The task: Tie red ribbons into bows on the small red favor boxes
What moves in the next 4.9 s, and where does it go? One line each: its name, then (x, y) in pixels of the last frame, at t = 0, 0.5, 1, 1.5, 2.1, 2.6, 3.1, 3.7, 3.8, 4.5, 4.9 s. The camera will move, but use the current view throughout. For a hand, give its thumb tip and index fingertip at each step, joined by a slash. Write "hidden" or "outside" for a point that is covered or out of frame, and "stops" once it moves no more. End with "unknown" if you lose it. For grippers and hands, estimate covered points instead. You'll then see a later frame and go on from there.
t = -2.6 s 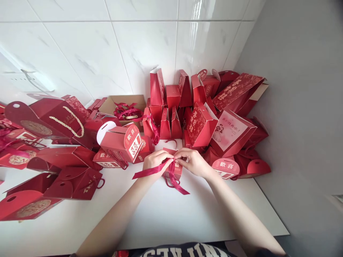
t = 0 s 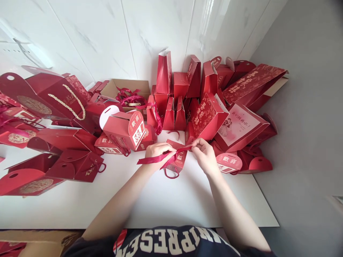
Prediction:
red satin ribbon: (173, 153) (175, 152) (181, 152) (176, 154) (176, 151) (173, 152) (173, 153) (172, 154) (172, 154) (174, 153) (175, 154)
left hand: (175, 151)/(176, 153) (175, 152)/(176, 153) (175, 152)/(176, 153) (175, 152)/(176, 153) (175, 151)/(174, 151) (167, 153)/(171, 154) (159, 154)/(167, 156) (164, 158)/(163, 169) (165, 159)/(164, 169) (164, 151)/(161, 161) (172, 159)/(167, 164)
right hand: (191, 148)/(194, 147) (185, 152)/(186, 154) (205, 150)/(207, 155) (178, 152)/(187, 161) (179, 149)/(180, 153) (178, 148)/(180, 152) (182, 150)/(187, 154) (180, 152)/(186, 153) (180, 150)/(187, 154) (186, 151)/(192, 155) (182, 152)/(188, 158)

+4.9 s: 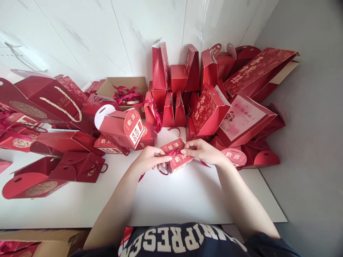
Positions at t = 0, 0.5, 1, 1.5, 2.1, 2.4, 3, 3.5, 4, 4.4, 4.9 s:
small red favor box: (176, 156) (177, 155) (171, 153) (172, 154) (172, 154) (173, 156) (169, 155) (169, 156) stops
red satin ribbon: (174, 153) (175, 152) (170, 149) (171, 150) (171, 150) (174, 152) (174, 151) (168, 149) stops
left hand: (172, 158)/(167, 162) (170, 159)/(159, 162) (161, 149)/(158, 156) (159, 154)/(156, 159) (164, 156)/(162, 161) (168, 157)/(166, 160) (170, 149)/(169, 149) (170, 153)/(169, 153) (171, 156)/(167, 155) (170, 152)/(172, 153) (172, 153)/(169, 151)
right hand: (181, 150)/(188, 156) (184, 145)/(190, 152) (182, 147)/(187, 152) (182, 146)/(188, 152) (183, 146)/(188, 152) (182, 148)/(187, 152) (185, 155)/(187, 160) (173, 152)/(167, 149) (171, 153)/(166, 150) (173, 154)/(171, 148) (173, 147)/(171, 151)

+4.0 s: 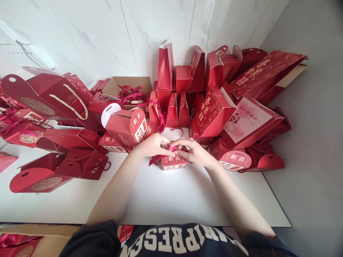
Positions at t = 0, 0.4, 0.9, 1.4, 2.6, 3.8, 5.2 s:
right hand: (175, 152)/(169, 149) (177, 153)/(175, 147) (177, 147)/(175, 150) (180, 145)/(179, 149) (182, 152)/(185, 156) (183, 148)/(188, 154) (176, 154)/(169, 150)

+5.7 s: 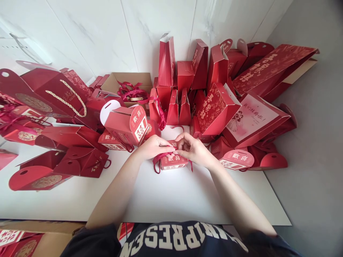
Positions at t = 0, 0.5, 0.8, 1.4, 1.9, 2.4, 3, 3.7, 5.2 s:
left hand: (175, 150)/(175, 154) (175, 154)/(172, 149) (175, 149)/(172, 149) (173, 154)/(172, 146) (170, 151)/(175, 148) (162, 146)/(156, 152) (167, 155)/(156, 159) (164, 151)/(158, 158) (175, 154)/(176, 152)
right hand: (176, 152)/(175, 144) (177, 147)/(176, 148) (177, 146)/(176, 149) (174, 151)/(175, 150) (176, 152)/(176, 149) (185, 145)/(189, 156) (180, 146)/(180, 149) (183, 146)/(190, 152) (183, 153)/(179, 153)

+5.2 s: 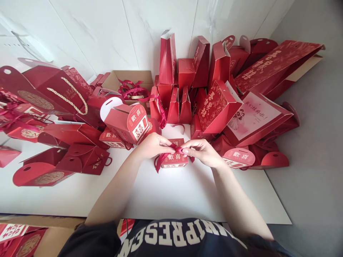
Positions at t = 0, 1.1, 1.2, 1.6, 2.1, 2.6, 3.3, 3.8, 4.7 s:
left hand: (176, 152)/(176, 150) (176, 151)/(173, 149) (176, 151)/(173, 149) (176, 151)/(173, 149) (175, 146)/(171, 148) (174, 144)/(170, 148) (172, 153)/(174, 149) (169, 151)/(174, 154) (167, 150)/(167, 153)
right hand: (183, 151)/(179, 151) (179, 146)/(178, 149) (180, 145)/(178, 147) (180, 147)/(179, 149) (178, 148)/(177, 149) (178, 150)/(176, 151) (179, 151)/(176, 150) (179, 149)/(177, 150) (175, 151)/(176, 151)

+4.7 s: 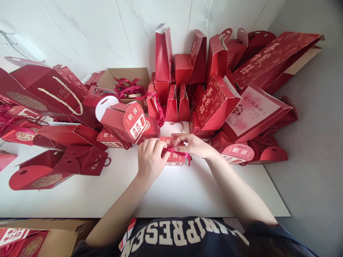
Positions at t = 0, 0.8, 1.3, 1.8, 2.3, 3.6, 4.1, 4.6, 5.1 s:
left hand: (166, 149)/(165, 151) (163, 150)/(161, 155) (167, 150)/(164, 150) (167, 154)/(170, 151) (166, 156)/(167, 152) (173, 152)/(162, 155) stops
right hand: (174, 149)/(175, 149) (183, 149)/(182, 150) (182, 144)/(181, 141) (178, 156)/(178, 153) (183, 139)/(176, 140) (185, 163)/(186, 164) (174, 143)/(173, 145) (178, 150)/(177, 147) (178, 148)/(174, 145)

